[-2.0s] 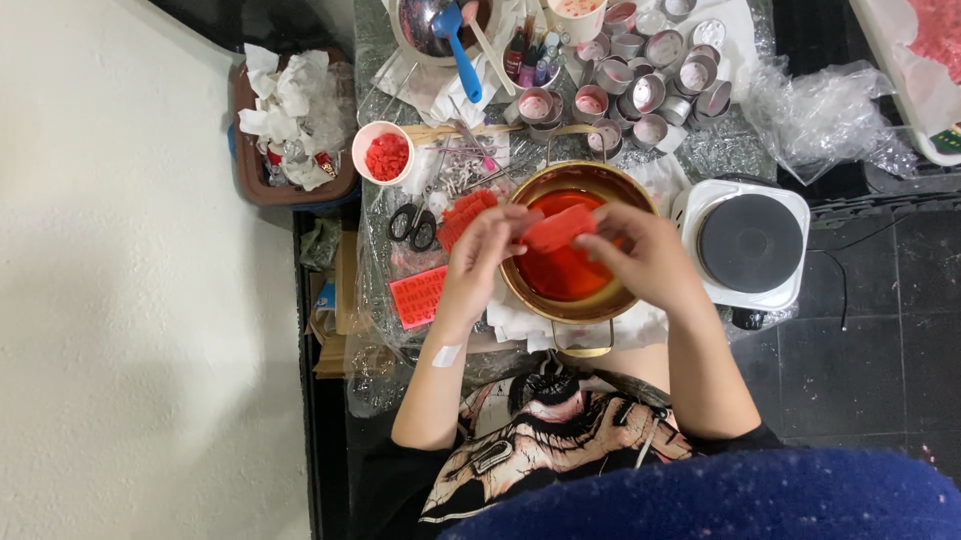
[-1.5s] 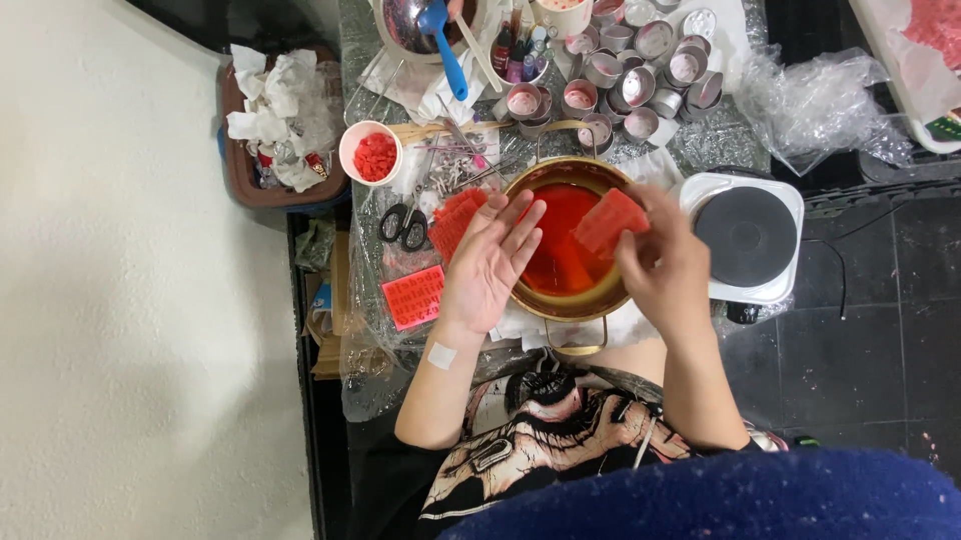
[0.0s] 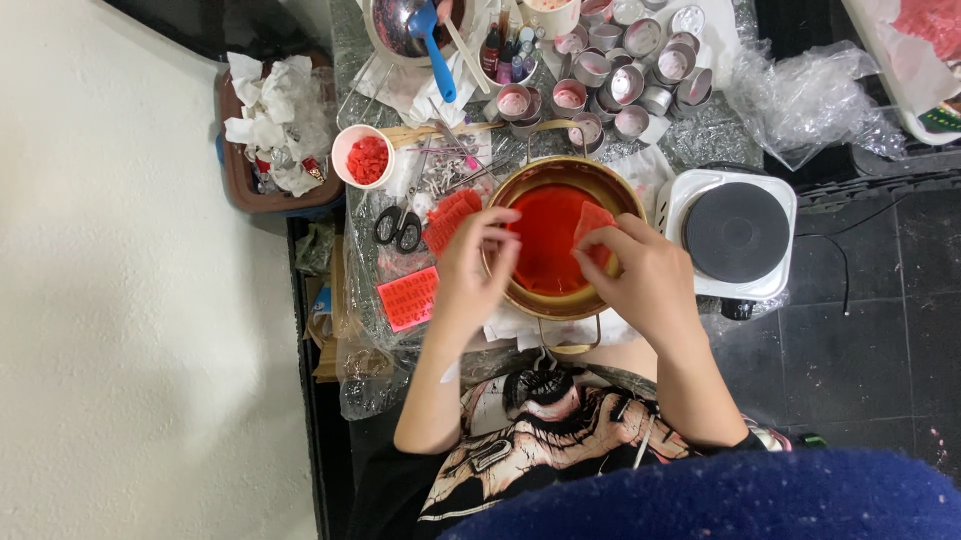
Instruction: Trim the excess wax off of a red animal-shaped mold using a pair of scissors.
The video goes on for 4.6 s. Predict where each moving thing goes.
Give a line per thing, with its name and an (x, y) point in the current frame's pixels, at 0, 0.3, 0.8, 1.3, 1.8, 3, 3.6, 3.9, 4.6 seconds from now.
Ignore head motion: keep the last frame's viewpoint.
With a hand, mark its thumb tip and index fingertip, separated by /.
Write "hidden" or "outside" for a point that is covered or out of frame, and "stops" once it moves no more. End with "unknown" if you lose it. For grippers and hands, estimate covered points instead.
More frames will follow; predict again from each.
red molded wax sheet: (595, 228) (605, 235) (599, 231) (568, 242) (563, 236) (527, 226) (522, 216) (509, 209) (530, 219)
black-handled scissors: (410, 204) (410, 204) (411, 235) (422, 248) (601, 240) (622, 260) (589, 304) (572, 304) (587, 303)
left hand: (519, 248)/(515, 215) (424, 228)/(397, 208) (405, 253)/(382, 224) (394, 264)/(420, 240) (558, 273)/(551, 234) (536, 240)/(526, 213) (529, 233)/(519, 205) (518, 226)/(507, 192) (538, 233)/(531, 206)
right hand: (579, 254)/(591, 244) (597, 251)/(591, 232) (611, 244)/(601, 222) (585, 257)/(568, 239) (585, 262)/(574, 246) (610, 296)/(593, 285) (570, 356)/(571, 316) (564, 359)/(563, 326) (574, 333)/(577, 323)

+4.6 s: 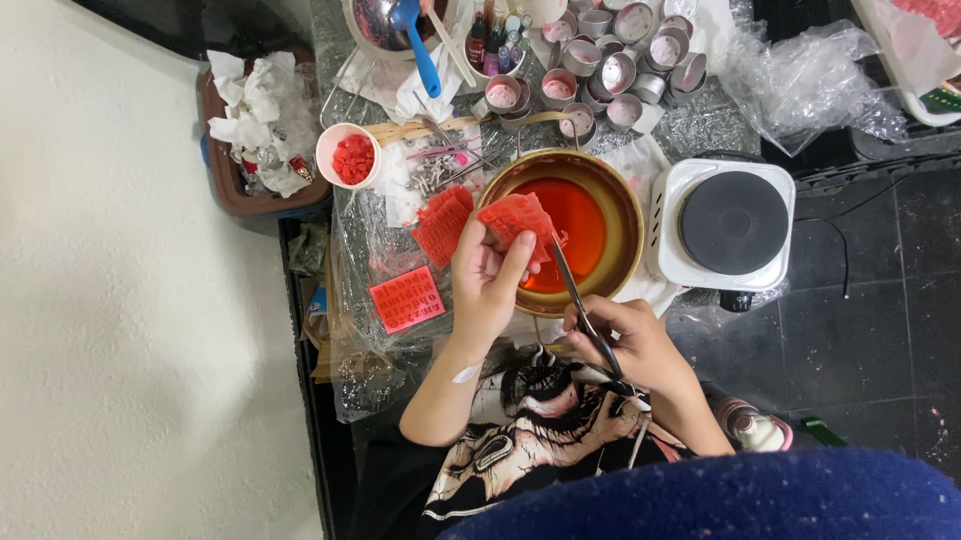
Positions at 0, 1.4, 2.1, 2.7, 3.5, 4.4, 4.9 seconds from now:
red molded wax sheet: (518, 224) (536, 239) (548, 249) (530, 234) (547, 256) (545, 255) (533, 255)
black-handled scissors: (580, 307) (589, 323) (590, 329) (592, 325) (602, 330) (598, 329) (595, 325)
left hand: (527, 238)/(519, 209) (528, 249)/(532, 227) (544, 259)/(543, 235) (525, 242)/(525, 222) (542, 263)/(540, 247) (539, 260)/(539, 237) (536, 260)/(530, 237)
right hand: (568, 337)/(571, 326) (604, 386)/(592, 354) (601, 389)/(593, 357) (600, 385)/(596, 346) (608, 388)/(612, 346) (596, 380)/(600, 338) (584, 372)/(593, 336)

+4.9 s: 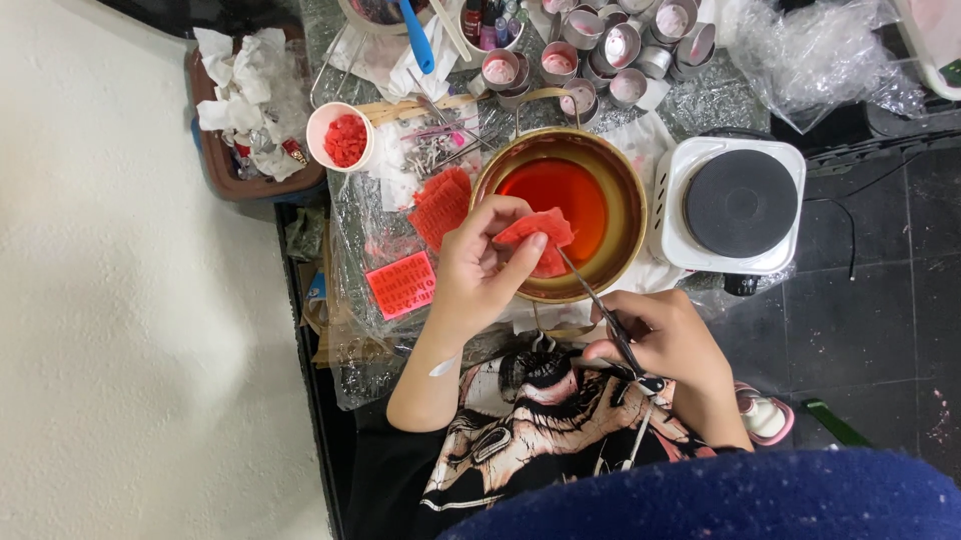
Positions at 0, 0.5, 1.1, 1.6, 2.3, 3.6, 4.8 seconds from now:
red molded wax sheet: (538, 235) (531, 231) (544, 242) (556, 257) (548, 249) (523, 241) (563, 229)
black-handled scissors: (601, 307) (595, 305) (698, 249) (669, 234) (673, 236) (641, 247) (672, 226)
left hand: (541, 240)/(535, 216) (549, 244)/(526, 218) (558, 249)/(535, 233) (569, 259)/(545, 249) (555, 257)/(523, 200) (564, 263)/(557, 247) (344, 142)/(328, 129)
right hand: (588, 356)/(599, 318) (581, 350)/(595, 318) (614, 270)/(639, 243) (592, 260)/(627, 233) (590, 268)/(625, 235) (568, 294)/(596, 250) (598, 256)/(627, 229)

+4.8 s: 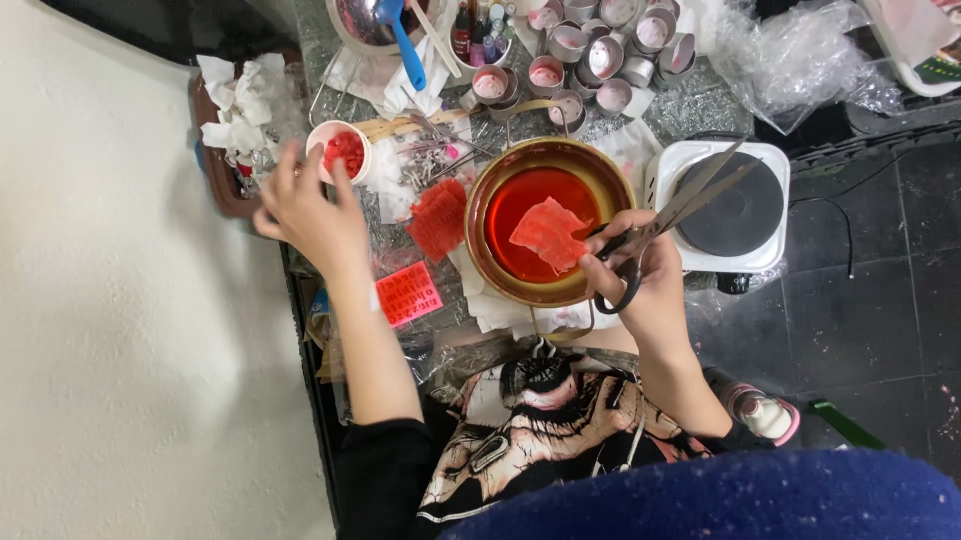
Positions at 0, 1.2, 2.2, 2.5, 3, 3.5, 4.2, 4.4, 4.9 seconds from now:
red molded wax sheet: (550, 234) (531, 245) (492, 242) (496, 246) (521, 264) (517, 265) (503, 249) (492, 245) (501, 248)
black-handled scissors: (655, 226) (643, 233) (564, 313) (593, 304) (649, 242) (654, 248) (609, 256) (587, 311) (571, 328)
left hand: (336, 161)/(321, 149) (522, 254)/(531, 234) (514, 259)/(488, 219) (517, 260)/(491, 222) (545, 284)/(517, 243) (535, 289)/(524, 247) (500, 262)/(497, 235) (496, 254)/(494, 233) (504, 258)/(499, 222)
right hand: (584, 260)/(612, 232) (579, 274)/(603, 237) (564, 374)/(561, 344) (582, 361)/(567, 328) (568, 282)/(596, 254) (577, 275)/(604, 251) (570, 287)/(585, 247) (577, 353)/(575, 325) (573, 362)/(575, 352)

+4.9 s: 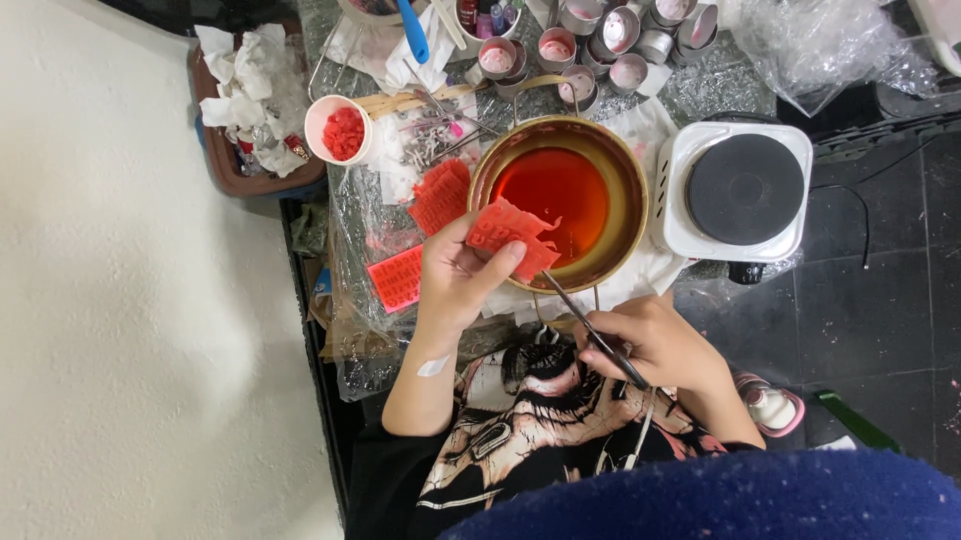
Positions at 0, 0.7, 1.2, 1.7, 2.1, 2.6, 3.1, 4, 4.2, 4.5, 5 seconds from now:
red molded wax sheet: (512, 237) (531, 243) (537, 249) (547, 257) (565, 269) (579, 276) (555, 260) (594, 232) (595, 233) (580, 240) (517, 208)
black-handled scissors: (583, 321) (579, 323) (581, 328) (585, 332) (589, 337) (593, 333) (578, 322) (689, 221) (691, 220) (669, 222) (646, 240)
left hand: (515, 248)/(511, 209) (529, 260)/(527, 226) (532, 262)/(531, 230) (542, 268)/(539, 240) (553, 278)/(544, 257) (559, 286)/(562, 271) (513, 272)/(526, 246) (392, 188)/(389, 167) (344, 150)/(336, 141) (500, 214)/(496, 181) (509, 228)/(502, 199)
right hand: (583, 356)/(586, 345) (582, 359)/(588, 345) (585, 363)/(591, 350) (591, 372)/(604, 364) (598, 381)/(607, 368) (600, 375)/(608, 365) (579, 360)/(589, 338) (607, 238)/(641, 217) (609, 237)/(642, 216) (594, 240)/(624, 218) (619, 273)/(618, 247)

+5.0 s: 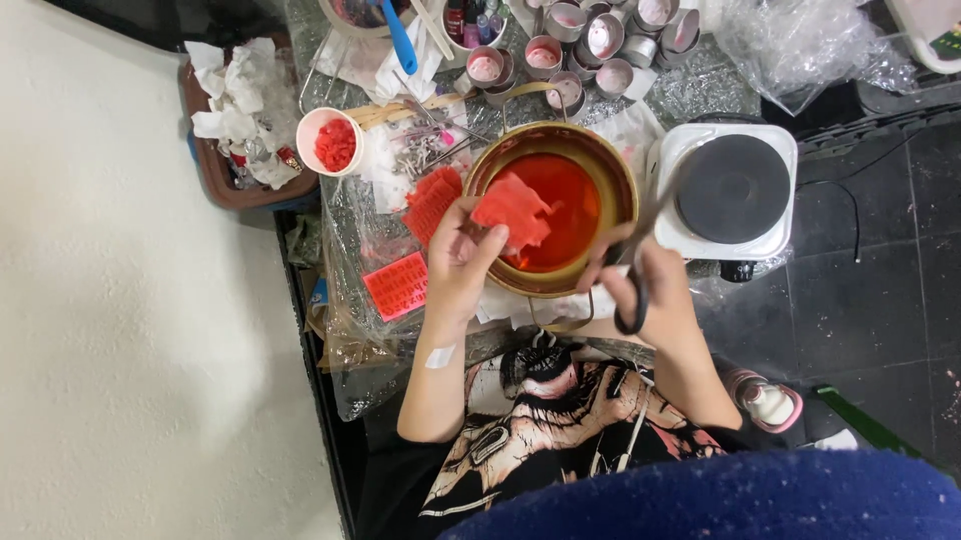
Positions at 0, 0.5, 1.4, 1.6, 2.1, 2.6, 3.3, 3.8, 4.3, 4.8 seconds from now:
red molded wax sheet: (512, 212) (513, 203) (524, 208) (525, 208) (520, 205) (517, 208) (518, 221) (516, 225) (520, 244) (531, 238)
black-handled scissors: (638, 240) (576, 296) (570, 292) (569, 293) (568, 289) (568, 289) (571, 294) (572, 302) (581, 318) (586, 316)
left hand: (504, 231)/(498, 203) (515, 228)/(509, 193) (529, 234)/(530, 198) (531, 233)/(530, 198) (527, 230)/(518, 194) (524, 232)/(516, 198) (531, 242)/(535, 219) (519, 240)/(528, 231) (522, 257)/(527, 238) (533, 257)/(540, 233)
right hand: (612, 272)/(611, 248) (559, 329)/(570, 315) (550, 332)/(562, 325) (549, 332)/(561, 325) (548, 329)/(564, 323) (550, 331)/(565, 322) (564, 345)/(567, 323) (563, 356)/(574, 334) (590, 378)/(594, 347) (589, 375)/(596, 346)

